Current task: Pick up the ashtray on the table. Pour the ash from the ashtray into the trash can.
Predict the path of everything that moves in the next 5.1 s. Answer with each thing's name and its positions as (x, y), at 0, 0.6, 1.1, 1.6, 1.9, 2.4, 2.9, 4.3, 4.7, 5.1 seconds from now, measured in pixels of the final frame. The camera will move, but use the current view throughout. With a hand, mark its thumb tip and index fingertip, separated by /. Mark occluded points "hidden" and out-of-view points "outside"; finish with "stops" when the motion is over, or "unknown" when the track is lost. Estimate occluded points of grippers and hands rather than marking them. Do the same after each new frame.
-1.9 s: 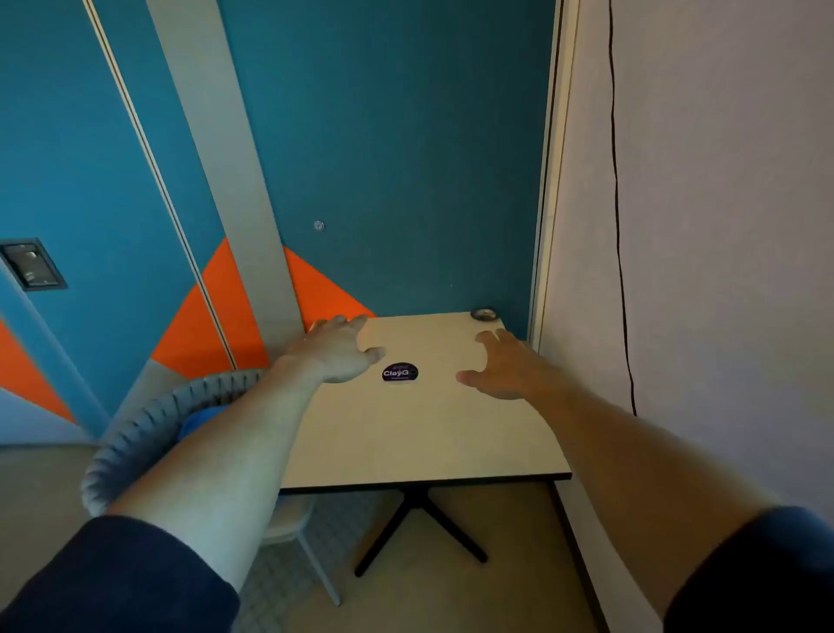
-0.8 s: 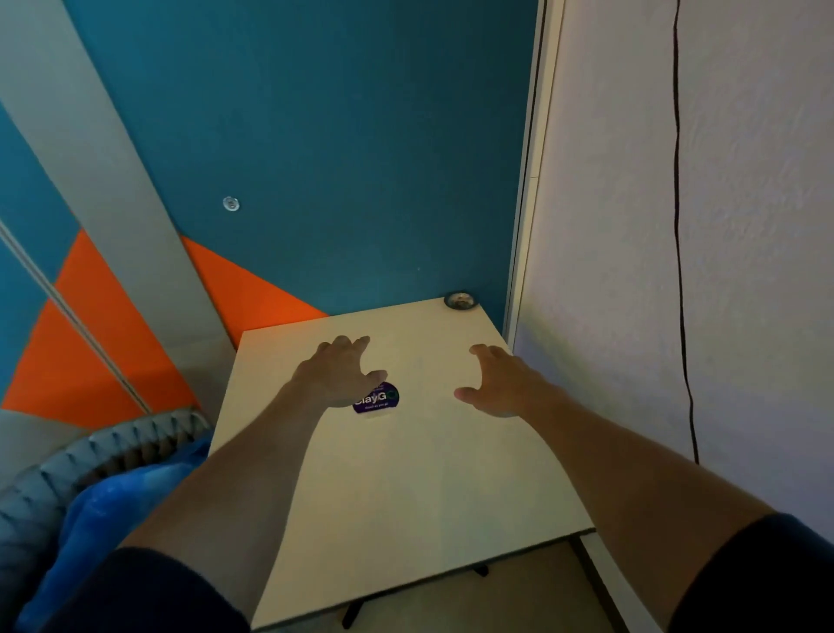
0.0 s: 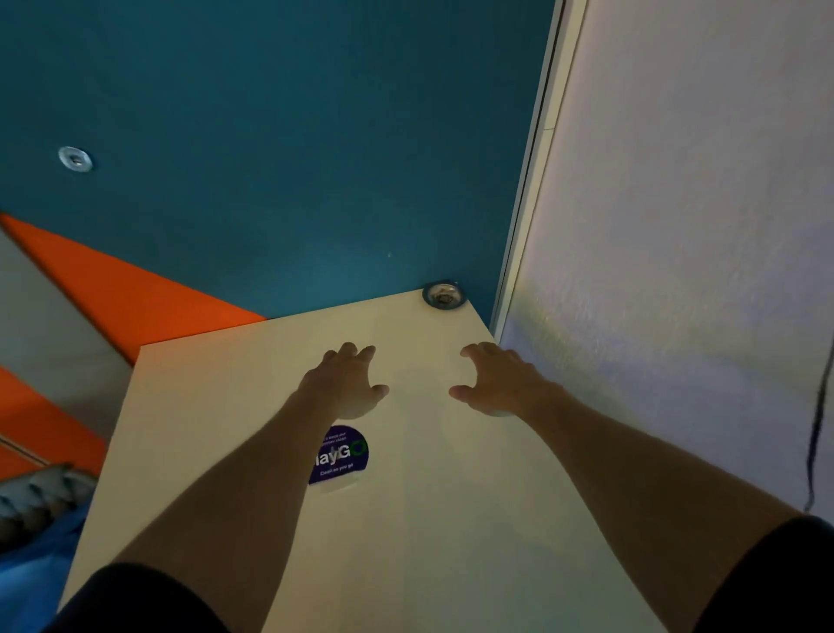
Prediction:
round metal ashtray: (444, 295) (444, 295) (444, 295) (445, 294) (445, 294) (454, 288) (441, 280) (216, 377) (93, 454) outside
left hand: (387, 383)/(370, 343) (417, 345)/(408, 314) (425, 352)/(423, 317) (424, 353)/(427, 317) (424, 351)/(428, 316) (426, 326)/(415, 312) (416, 285)/(417, 284) (173, 394)/(181, 388) (41, 481)/(51, 472) outside
right hand: (447, 388)/(463, 350) (455, 332)/(462, 314) (457, 313)/(463, 310) (459, 303)/(458, 307) (459, 301)/(458, 303) (468, 296)/(469, 294) (460, 286)/(460, 285) (252, 365)/(248, 374) (134, 434)/(132, 443) (22, 521)/(20, 531)

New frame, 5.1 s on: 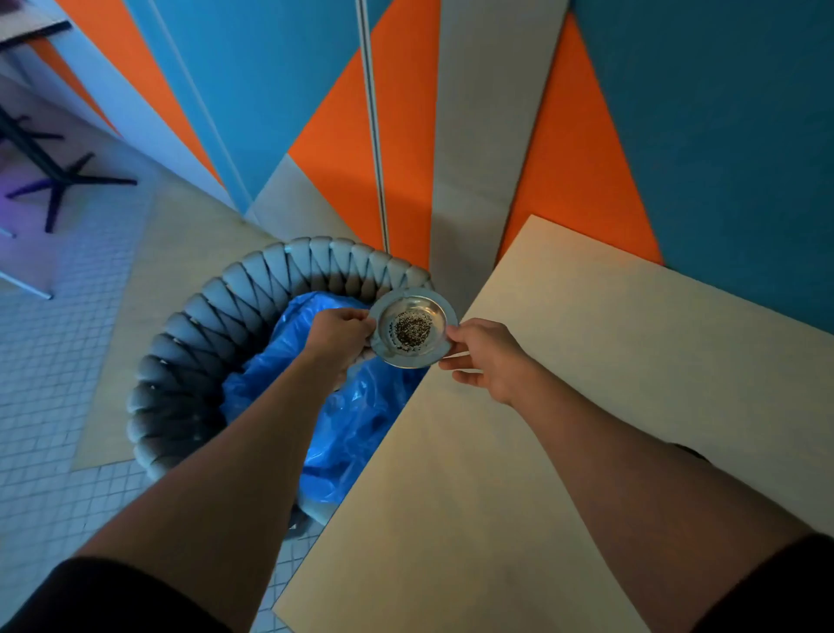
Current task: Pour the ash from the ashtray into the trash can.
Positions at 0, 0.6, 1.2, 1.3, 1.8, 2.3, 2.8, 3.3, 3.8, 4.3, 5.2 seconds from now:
round metal ashtray: (412, 328) (330, 342) (301, 348) (298, 348) (291, 351) (293, 350) (299, 346) (303, 347) (305, 348) (306, 349) (310, 354)
left hand: (370, 321)/(380, 323) (297, 345)/(304, 345) (274, 351)/(279, 353) (271, 353)/(277, 353) (264, 352)/(266, 349) (268, 354)/(271, 349) (278, 352)/(281, 349) (284, 353)/(289, 352) (286, 355)/(291, 352) (289, 357)/(294, 357) (293, 360)/(297, 360)
right hand: (449, 330)/(446, 338) (380, 346)/(386, 362) (378, 390)/(388, 395) (380, 390)/(389, 396) (378, 388)/(387, 394) stops

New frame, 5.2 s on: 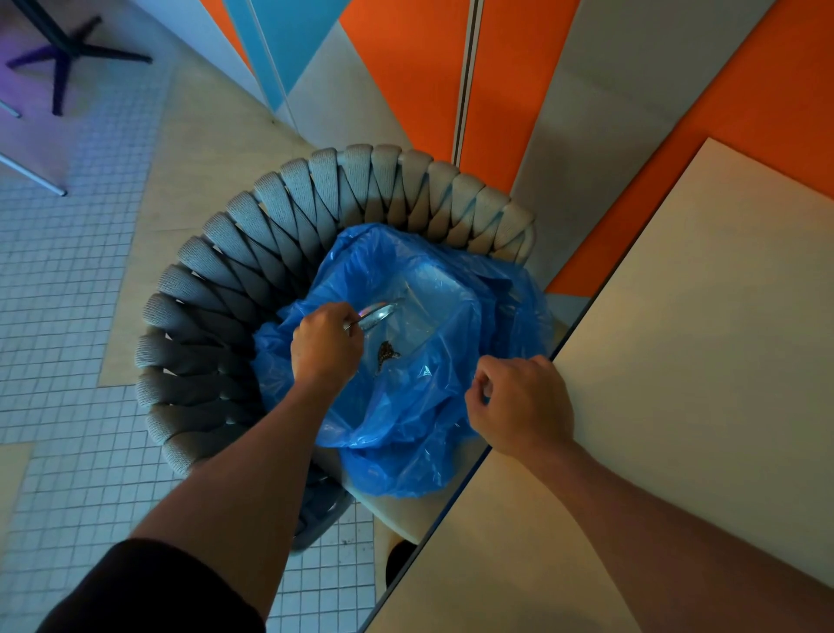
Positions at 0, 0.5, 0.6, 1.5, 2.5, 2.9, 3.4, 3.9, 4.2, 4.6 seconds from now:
round metal ashtray: (374, 316) (374, 316) (375, 320) (376, 321) (370, 306) (372, 335) (358, 335) (366, 334) (386, 336) (405, 342)
left hand: (352, 322)/(355, 322) (353, 331)/(351, 340) (354, 332)/(352, 341) (355, 336)/(353, 343) (351, 336)/(350, 335) (350, 350)/(357, 349) (332, 344)/(337, 341) (342, 354)/(342, 346) (352, 353)/(358, 345) (367, 356)/(367, 348)
right hand: (469, 377)/(482, 383) (467, 378)/(481, 386) (469, 377)/(481, 385) (469, 377)/(481, 385) (469, 378)/(482, 385) (469, 378)/(482, 386) (470, 379)/(481, 387) (471, 379)/(483, 386) (469, 377)/(482, 383) (467, 371)/(478, 365)

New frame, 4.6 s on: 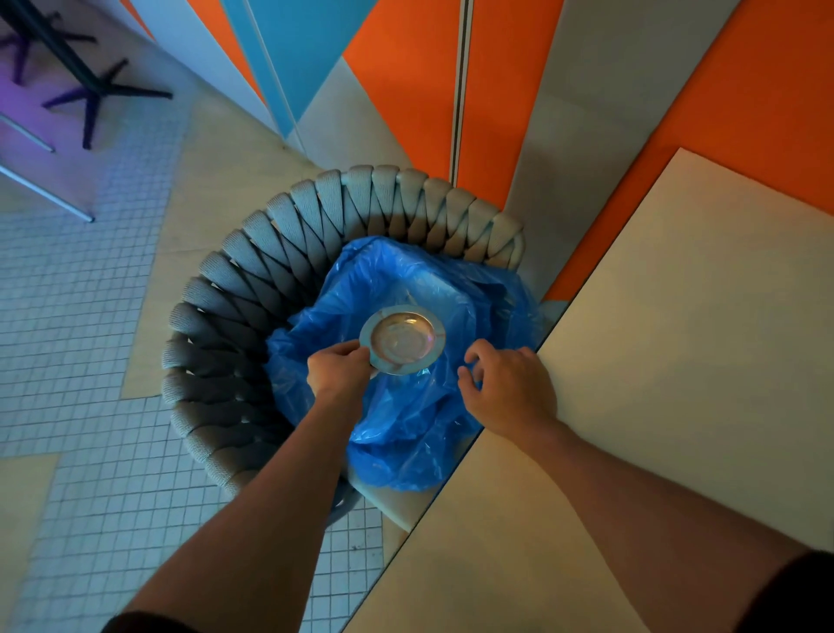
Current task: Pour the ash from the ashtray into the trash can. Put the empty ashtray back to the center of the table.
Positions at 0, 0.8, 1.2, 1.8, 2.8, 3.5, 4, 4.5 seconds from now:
round metal ashtray: (403, 339) (584, 406) (742, 521) outside outside outside outside outside
left hand: (368, 353)/(368, 345) (530, 411)/(549, 402) (665, 515)/(685, 504) outside outside outside outside outside
right hand: (458, 363)/(468, 358) (636, 436)/(634, 414) (809, 572)/(808, 543) outside outside outside outside outside

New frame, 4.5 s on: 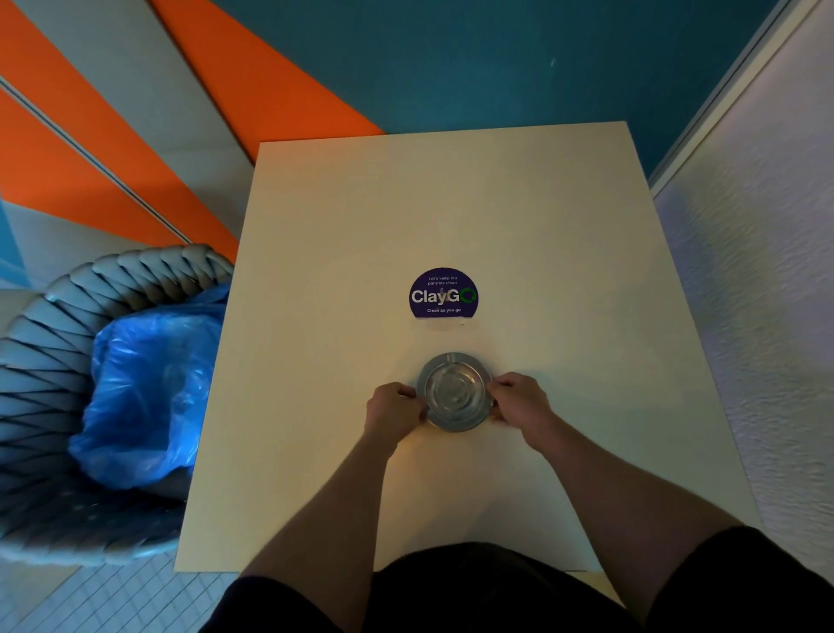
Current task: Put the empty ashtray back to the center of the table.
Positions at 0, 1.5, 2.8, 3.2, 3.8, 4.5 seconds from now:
round metal ashtray: (455, 392) (449, 344) (444, 298) stops
left hand: (422, 406)/(421, 402) (412, 347)/(418, 342) (408, 295)/(410, 291) (408, 298)/(412, 290) (414, 285)/(411, 286) (437, 299)/(408, 275)
right hand: (489, 384)/(487, 384) (486, 348)/(481, 345) (475, 300)/(472, 296) (476, 296)/(473, 290) (470, 295)/(469, 290) (450, 308)/(480, 283)

